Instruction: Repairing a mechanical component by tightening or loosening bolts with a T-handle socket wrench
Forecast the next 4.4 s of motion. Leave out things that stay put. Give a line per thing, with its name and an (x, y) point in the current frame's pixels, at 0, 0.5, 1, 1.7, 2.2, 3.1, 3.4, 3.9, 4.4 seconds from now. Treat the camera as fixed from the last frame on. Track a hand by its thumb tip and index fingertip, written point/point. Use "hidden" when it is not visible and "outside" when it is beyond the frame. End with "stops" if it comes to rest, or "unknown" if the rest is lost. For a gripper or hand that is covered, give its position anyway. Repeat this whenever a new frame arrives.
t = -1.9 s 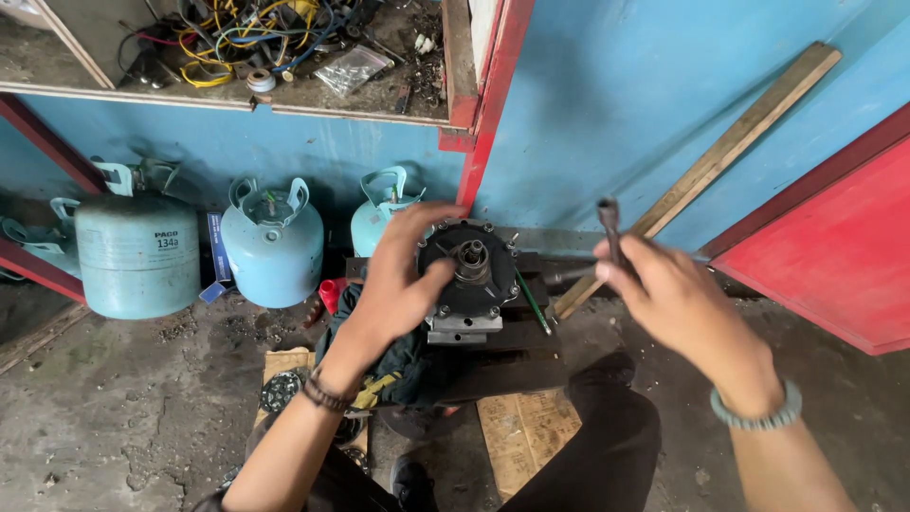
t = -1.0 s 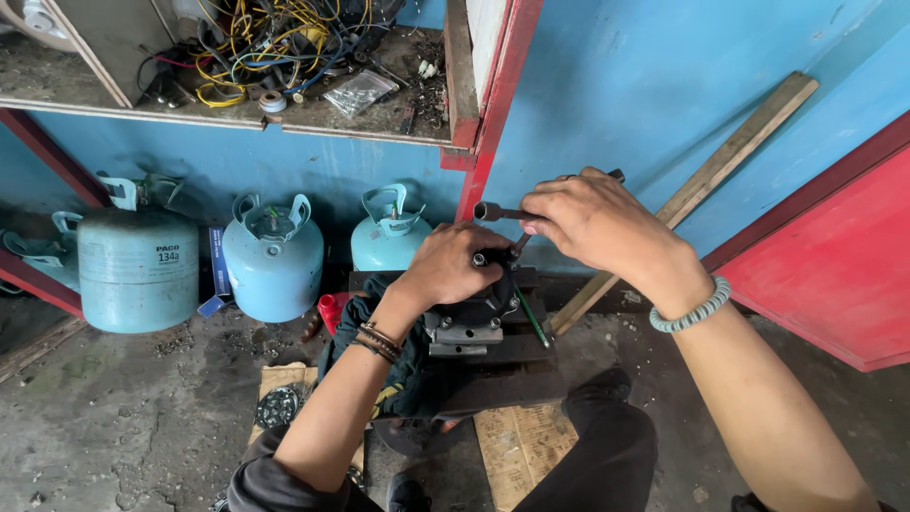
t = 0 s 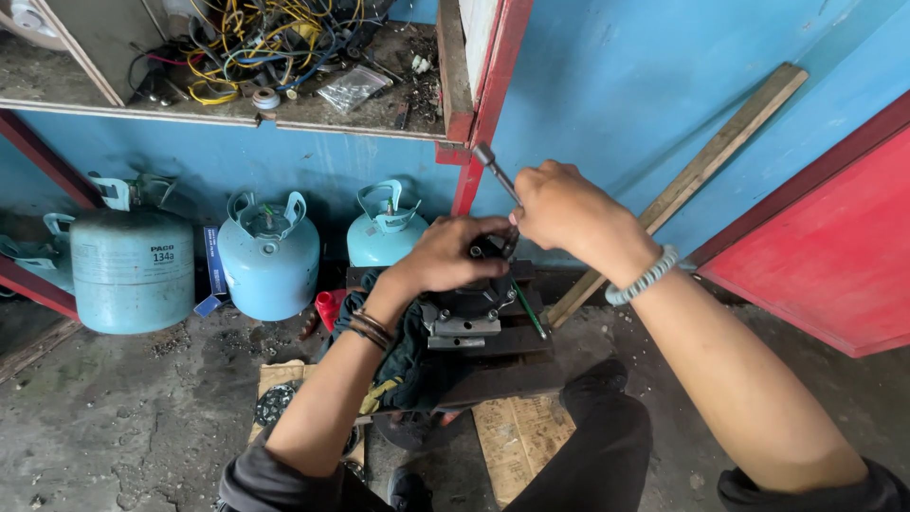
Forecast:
Y-shaped metal socket wrench: (523, 203) (530, 209) (535, 216) (541, 218) (526, 208) (525, 224) (520, 226) (517, 227) (526, 222)
left hand: (500, 270)/(514, 237) (521, 243)/(522, 239) (522, 244)/(529, 239) (513, 247)/(523, 239) (519, 253)/(532, 243) (508, 262)/(516, 261) stops
right hand: (520, 218)/(535, 210) (527, 222)/(544, 252) (554, 198)/(551, 162) (517, 247)/(532, 222) (522, 225)/(542, 243) (537, 228)/(507, 228) (521, 234)/(520, 225) (501, 245)/(533, 244) (502, 239)/(529, 222)

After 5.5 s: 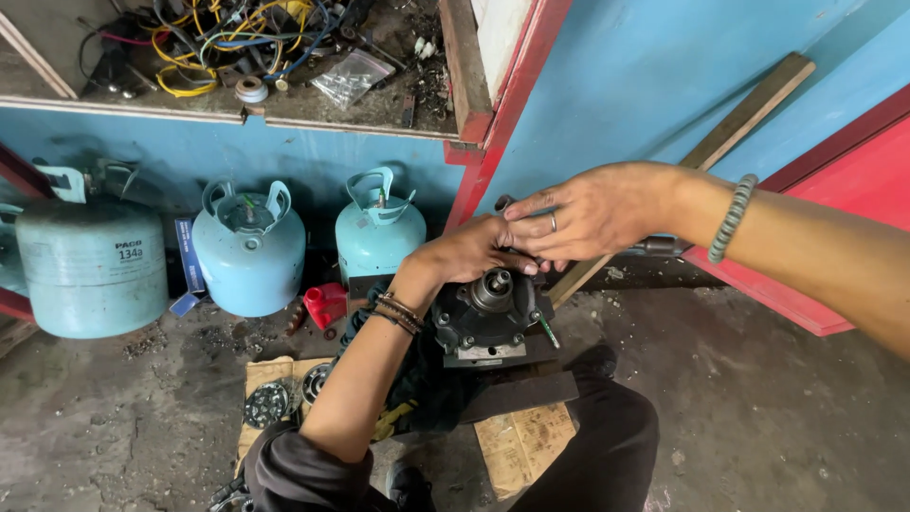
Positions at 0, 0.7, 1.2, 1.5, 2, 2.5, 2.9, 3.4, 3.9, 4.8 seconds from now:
left hand: (544, 275)/(548, 267) (535, 256)/(547, 254) (531, 265)/(545, 256) (528, 263)/(535, 262) (543, 261)/(552, 257) (530, 266)/(544, 259) (533, 269)/(540, 263) (532, 262)/(546, 259) (537, 258)/(549, 256) (526, 232)/(536, 247)
right hand: (560, 267)/(535, 247) (559, 253)/(575, 230) (549, 239)/(570, 230) (561, 256)/(572, 243) (531, 223)/(575, 256) (603, 184)/(541, 201) (556, 241)/(536, 228) (543, 260)/(578, 244) (537, 262)/(571, 242) (552, 249)/(568, 229)

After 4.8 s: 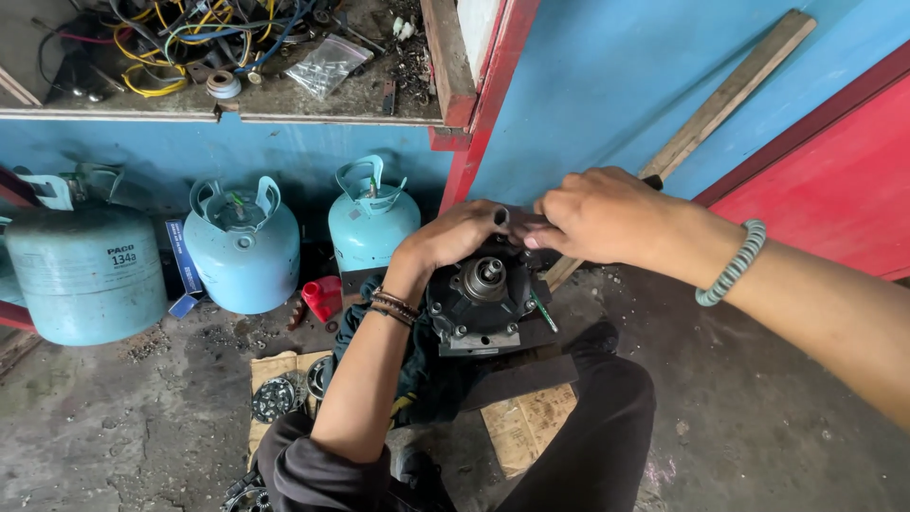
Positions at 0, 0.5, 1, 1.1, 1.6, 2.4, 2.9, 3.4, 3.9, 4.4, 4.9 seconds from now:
Y-shaped metal socket wrench: (552, 220) (565, 223) (566, 209) (568, 209) (590, 192) (646, 189) (645, 228) (610, 204) (583, 211) (564, 212) (565, 215)
left hand: (512, 225)/(524, 239) (489, 268)/(496, 214) (496, 312)/(471, 224) (497, 310)/(472, 223) (507, 285)/(479, 207) (594, 275)/(586, 258) (577, 278)/(566, 254) (528, 296)/(510, 206) (538, 306)/(500, 230) (529, 305)/(493, 236) (521, 298)/(488, 235)
right hand: (538, 242)/(556, 219) (547, 249)/(565, 236) (551, 244)/(567, 228) (547, 243)/(569, 236) (580, 202)/(594, 211) (630, 170)/(615, 167) (628, 211)/(599, 212) (588, 231)/(592, 203) (562, 256)/(586, 228) (556, 244)/(565, 224) (535, 230)/(558, 258)

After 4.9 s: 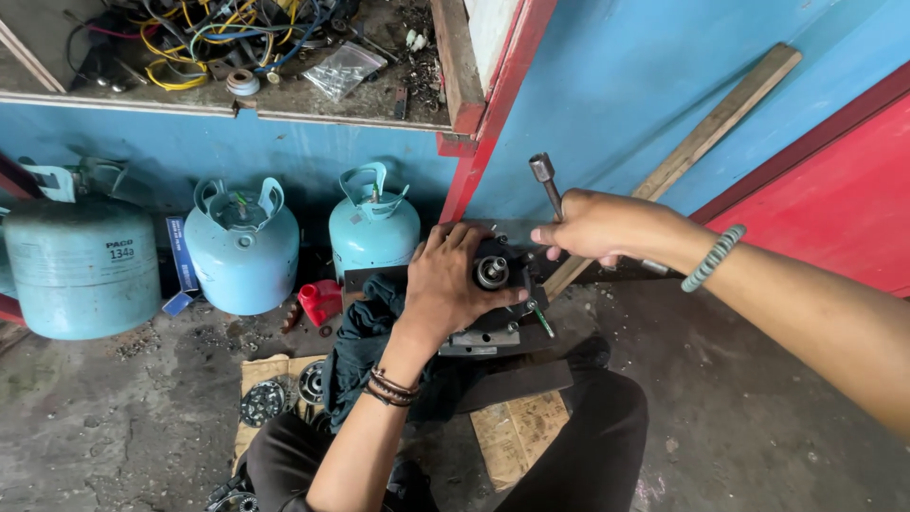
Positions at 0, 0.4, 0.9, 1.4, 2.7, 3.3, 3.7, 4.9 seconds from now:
Y-shaped metal socket wrench: (563, 219) (602, 190) (591, 203) (586, 216) (580, 228) (567, 222) (591, 234) (579, 231)
left hand: (520, 297)/(490, 239) (533, 298)/(501, 236) (528, 244)/(546, 218) (556, 258)/(557, 251) (524, 244)/(523, 239) (511, 247)/(511, 241) (515, 242)/(507, 241) (506, 250)/(509, 245)
right hand: (535, 232)/(555, 258) (572, 176)/(575, 216) (550, 185)/(596, 222) (540, 207)/(570, 240) (547, 254)/(582, 233) (541, 244)/(574, 240) (556, 246)/(589, 240) (544, 259)/(586, 238)

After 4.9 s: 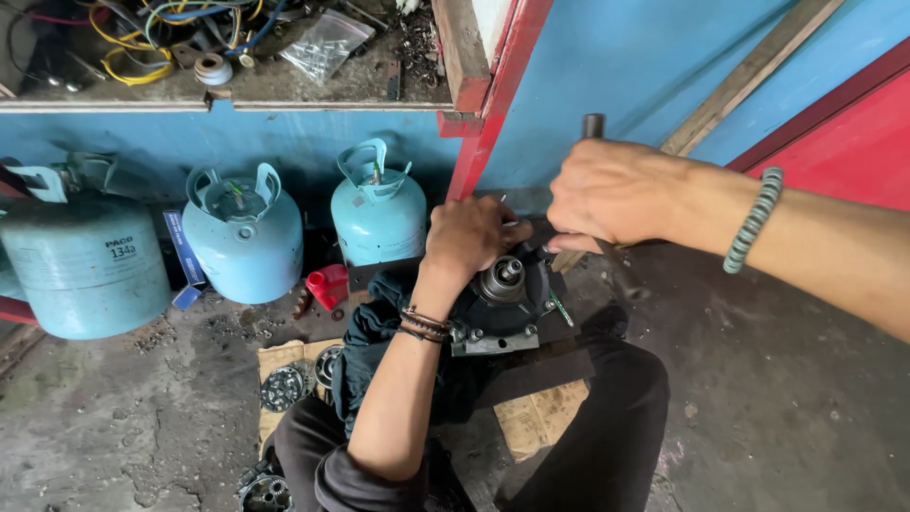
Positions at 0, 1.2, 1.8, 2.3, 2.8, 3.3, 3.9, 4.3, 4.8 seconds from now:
Y-shaped metal socket wrench: (593, 216) (594, 217) (585, 213) (613, 219) (596, 221) (589, 218) (587, 211) (624, 210) (596, 223)
left hand: (509, 234)/(513, 227) (507, 234)/(511, 225) (509, 231)/(511, 223) (513, 230)/(513, 224) (523, 229)/(511, 226) (516, 232)/(512, 226) (526, 222)/(513, 223) (528, 230)/(506, 227) (510, 241)/(514, 228)
right hand: (553, 250)/(601, 223) (562, 253)/(605, 220) (563, 236)/(585, 219) (579, 252)/(616, 229) (567, 256)/(615, 225) (557, 252)/(604, 226) (545, 228)/(586, 212) (581, 249)/(611, 227) (577, 240)/(590, 220)

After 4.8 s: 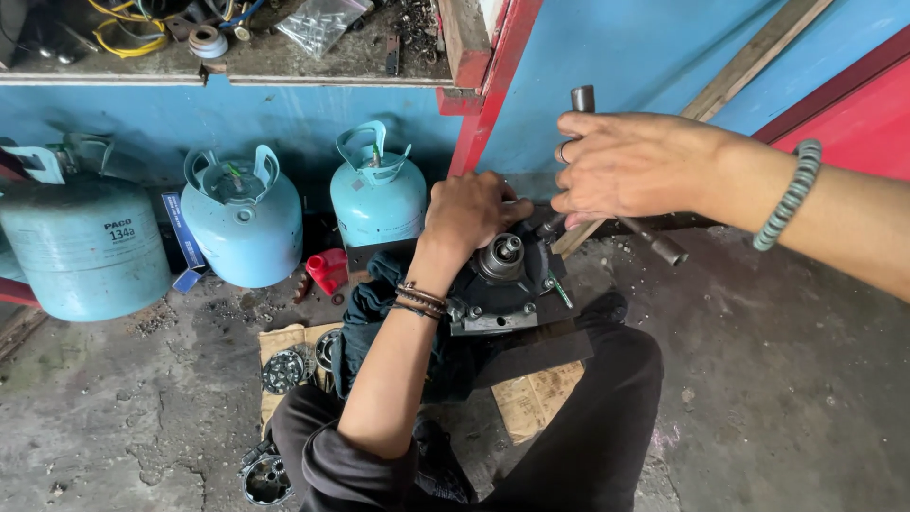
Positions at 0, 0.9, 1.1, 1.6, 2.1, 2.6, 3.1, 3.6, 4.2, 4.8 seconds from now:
Y-shaped metal socket wrench: (594, 193) (593, 183) (586, 179) (607, 193) (587, 189) (574, 189) (622, 162) (606, 190) (594, 186) (577, 191)
left hand: (509, 216)/(513, 204) (514, 209)/(511, 207) (516, 205)/(508, 206) (505, 210)/(509, 204) (508, 212)/(507, 207) (518, 205)/(508, 206) (525, 199)/(504, 199) (526, 201)/(499, 203) (523, 204)/(497, 203) (508, 207)/(508, 196)
right hand: (575, 211)/(589, 190) (585, 218)/(602, 238) (566, 204)/(603, 222) (572, 226)/(622, 207) (554, 211)/(576, 193) (550, 212)/(588, 206) (580, 177)/(615, 165) (568, 222)/(591, 202) (562, 218)/(586, 199) (551, 213)/(583, 204)

